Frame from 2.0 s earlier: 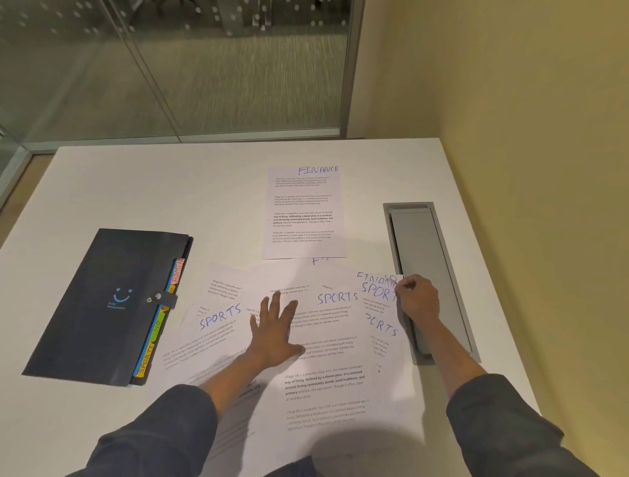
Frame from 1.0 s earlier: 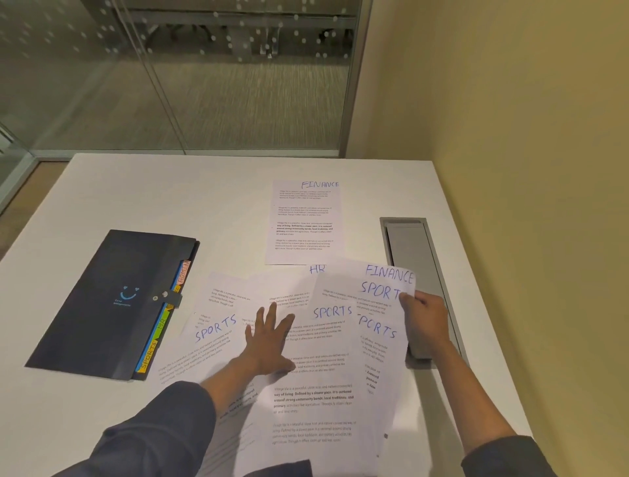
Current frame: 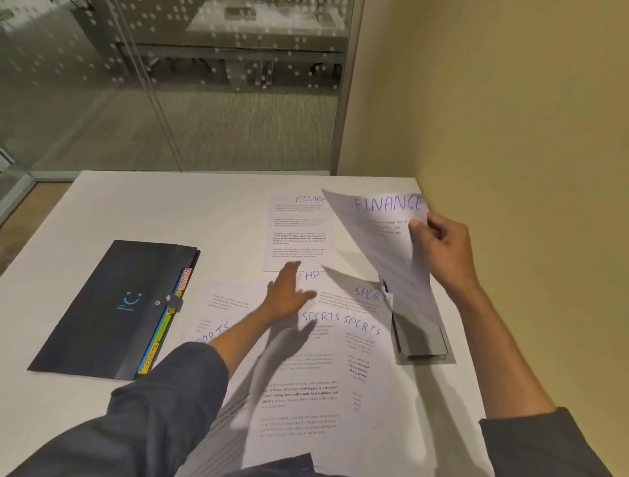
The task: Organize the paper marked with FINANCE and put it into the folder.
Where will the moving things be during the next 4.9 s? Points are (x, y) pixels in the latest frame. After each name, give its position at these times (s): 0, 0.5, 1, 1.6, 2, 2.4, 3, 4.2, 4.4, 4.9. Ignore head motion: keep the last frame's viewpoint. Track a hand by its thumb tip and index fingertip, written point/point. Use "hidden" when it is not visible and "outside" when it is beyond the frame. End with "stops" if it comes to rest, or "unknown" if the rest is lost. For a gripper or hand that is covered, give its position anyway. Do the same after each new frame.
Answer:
sheet marked FINANCE: (391, 251) (382, 254) (337, 261) (312, 253) (303, 229) stops
sheet marked SPORTS: (354, 298) (354, 298) (354, 298) (354, 298) (354, 298) (354, 298) (354, 299) (349, 304) (348, 307) (344, 309)
left hand: (320, 289)/(299, 257) (335, 268)/(338, 253) (297, 267)/(303, 261) (279, 273)/(274, 264) (274, 248)/(270, 242) (274, 246)/(266, 243) (300, 306)/(288, 293) (308, 354)/(292, 314) (306, 351)/(293, 320) (296, 350)/(291, 322)
right hand: (413, 219)/(416, 240) (425, 195)/(418, 189) (374, 298)/(373, 297) (350, 273)/(352, 267) (337, 245)/(339, 241) (331, 240)/(336, 238) (375, 295)/(384, 294) (361, 313)/(360, 308) (363, 310)/(375, 296) (355, 311)/(360, 297)

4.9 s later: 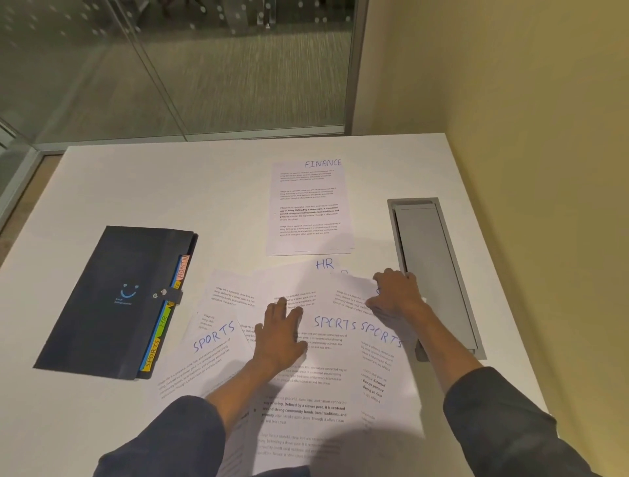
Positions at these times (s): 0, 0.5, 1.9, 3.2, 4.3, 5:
sheet marked SPORTS: (358, 297) (353, 306) (341, 312) (342, 313) (401, 335) (401, 335)
sheet marked HR: (300, 280) (300, 280) (300, 280) (328, 278) (314, 308) (314, 308)
left hand: (305, 344)/(299, 312) (295, 324)/(281, 303) (281, 313)/(269, 292) (312, 278)/(306, 270) (287, 297)/(287, 283) (297, 261)/(298, 262)
right hand: (370, 301)/(376, 284) (376, 316)/(372, 311) (363, 330)/(362, 326) (359, 326)/(356, 315) (346, 331)/(335, 312) (352, 317)/(343, 308)

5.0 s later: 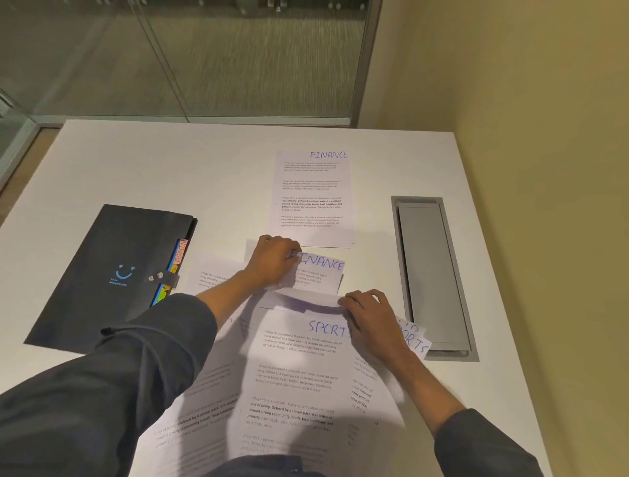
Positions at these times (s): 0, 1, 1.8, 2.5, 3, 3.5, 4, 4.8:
sheet marked FINANCE: (307, 270) (345, 192) (322, 239) (311, 191) (312, 194) (311, 197) stops
sheet marked SPORTS: (417, 344) (417, 344) (417, 344) (417, 344) (417, 344) (417, 344) (360, 326) (382, 333)
sheet marked SPORTS: (295, 388) (295, 388) (295, 388) (295, 388) (295, 388) (295, 388) (295, 388) (301, 407)
sheet marked HR: (310, 300) (320, 268) stops
left hand: (297, 253)/(298, 253) (286, 182)/(257, 155) (275, 274)/(279, 258) (270, 229)/(270, 216) (272, 228)/(272, 218) (267, 235)/(259, 229) (270, 341)/(260, 326) (281, 389)/(248, 343)
right hand: (349, 312)/(341, 302) (387, 186)/(387, 177) (364, 269)/(362, 260) (349, 215)/(351, 208) (347, 222)/(351, 212) (351, 225)/(360, 218) (363, 337)/(370, 321) (345, 384)/(370, 349)

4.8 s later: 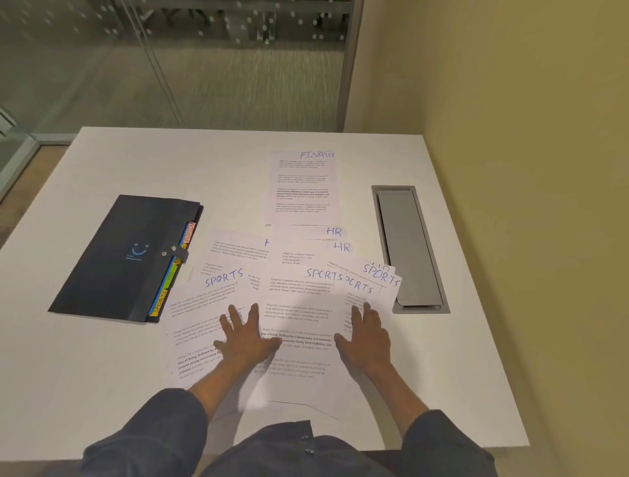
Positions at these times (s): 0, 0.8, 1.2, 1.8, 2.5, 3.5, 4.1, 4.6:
sheet marked SPORTS: (371, 278) (371, 278) (371, 278) (356, 288) (381, 312) hidden hidden hidden
sheet marked SPORTS: (301, 329) (308, 349) stops
sheet marked SPORTS: (206, 325) (211, 321) (208, 324) (210, 325) (207, 320) (219, 252) stops
sheet marked HR: (310, 234) (310, 234) (310, 234) (310, 234) (310, 234) (325, 244) stops
sheet marked HR: (310, 253) (310, 253) (310, 253) (310, 253) (310, 253) (309, 261) (321, 263) (321, 263)
left hand: (281, 339)/(252, 303) (280, 335)/(252, 298) (283, 334)/(257, 294) (283, 340)/(259, 296) (285, 316)/(267, 287) (282, 282)/(262, 266) (308, 264)/(283, 236) (304, 255)/(308, 242)
right hand: (337, 332)/(357, 304) (342, 357)/(344, 314) (347, 358)/(336, 318) (335, 315)/(350, 291) (327, 317)/(343, 292) (311, 272)/(328, 254) (318, 284)/(330, 260) (327, 270)/(342, 231)

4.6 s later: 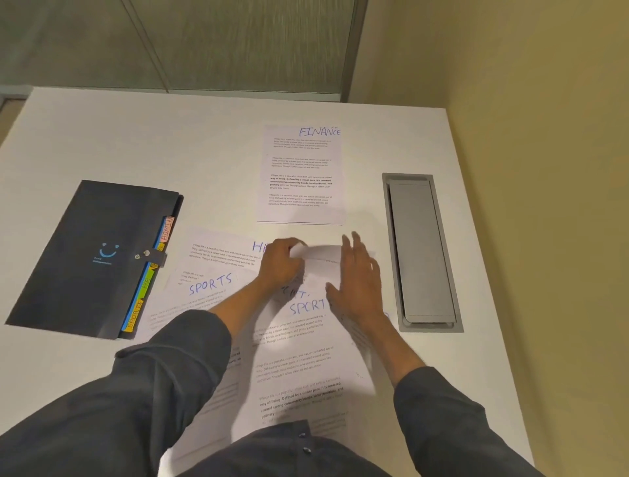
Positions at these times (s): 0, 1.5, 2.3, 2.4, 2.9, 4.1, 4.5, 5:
sheet marked HR: (322, 275) (314, 275) (314, 261) stops
left hand: (300, 264)/(306, 248) (272, 279)/(277, 263) (273, 270)/(257, 254) (274, 283)/(243, 257) (281, 313)/(242, 270) (287, 222)/(270, 193) stops
right hand: (328, 283)/(346, 238) (326, 302)/(330, 283) (332, 292)/(325, 292) (329, 289)/(324, 288) (331, 268)/(327, 262) (320, 184)/(338, 189) (315, 177)/(339, 172) (334, 179)/(332, 173)

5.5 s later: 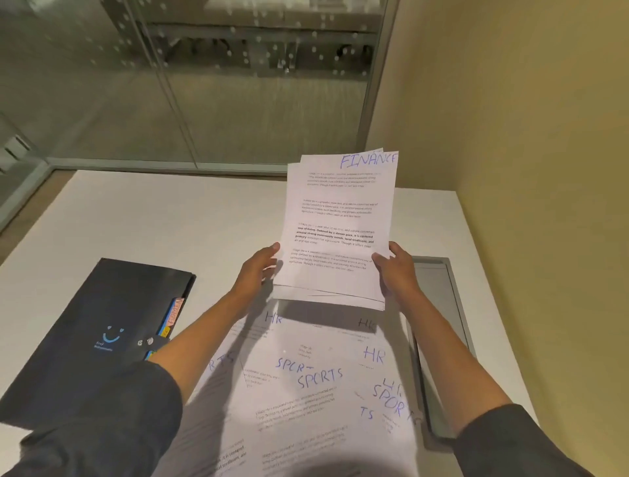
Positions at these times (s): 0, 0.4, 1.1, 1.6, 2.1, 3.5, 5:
stack of FINANCE papers: (335, 229) (340, 258) (330, 393) (323, 443) (313, 462) (310, 457) (322, 393)
left hand: (281, 244)/(281, 248) (294, 247)/(300, 239) (290, 340)/(295, 333) (291, 368)/(291, 351) (287, 396)/(280, 381) (285, 420)/(279, 401) (206, 341)/(215, 333)
right hand: (377, 258)/(375, 247) (392, 301)/(389, 277) (371, 363)/(386, 344) (380, 384)/(396, 361) (368, 412)/(377, 401) (350, 420)/(358, 399) (392, 410)/(396, 390)

